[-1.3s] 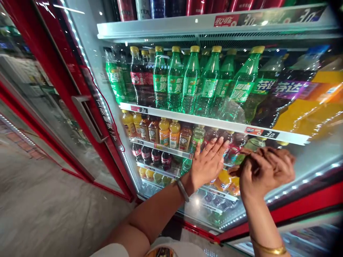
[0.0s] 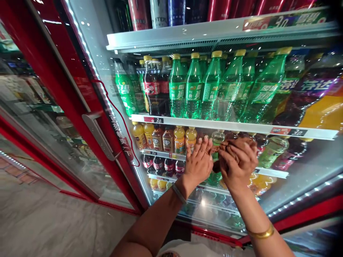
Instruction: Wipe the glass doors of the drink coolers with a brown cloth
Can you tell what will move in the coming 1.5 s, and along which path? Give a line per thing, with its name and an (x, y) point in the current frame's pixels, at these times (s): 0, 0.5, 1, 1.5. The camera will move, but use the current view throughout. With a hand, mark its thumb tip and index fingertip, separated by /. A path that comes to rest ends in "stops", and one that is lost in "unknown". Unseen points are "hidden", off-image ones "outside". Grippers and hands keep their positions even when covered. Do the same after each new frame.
brown cloth: (236, 148) (212, 147) (186, 143) (165, 140)
left hand: (210, 157)/(210, 141) (191, 156)/(191, 140) (171, 156)/(171, 139) (153, 155)/(149, 140)
right hand: (222, 157)/(223, 153) (201, 154)/(199, 152) (178, 151)/(174, 148) (158, 149)/(152, 144)

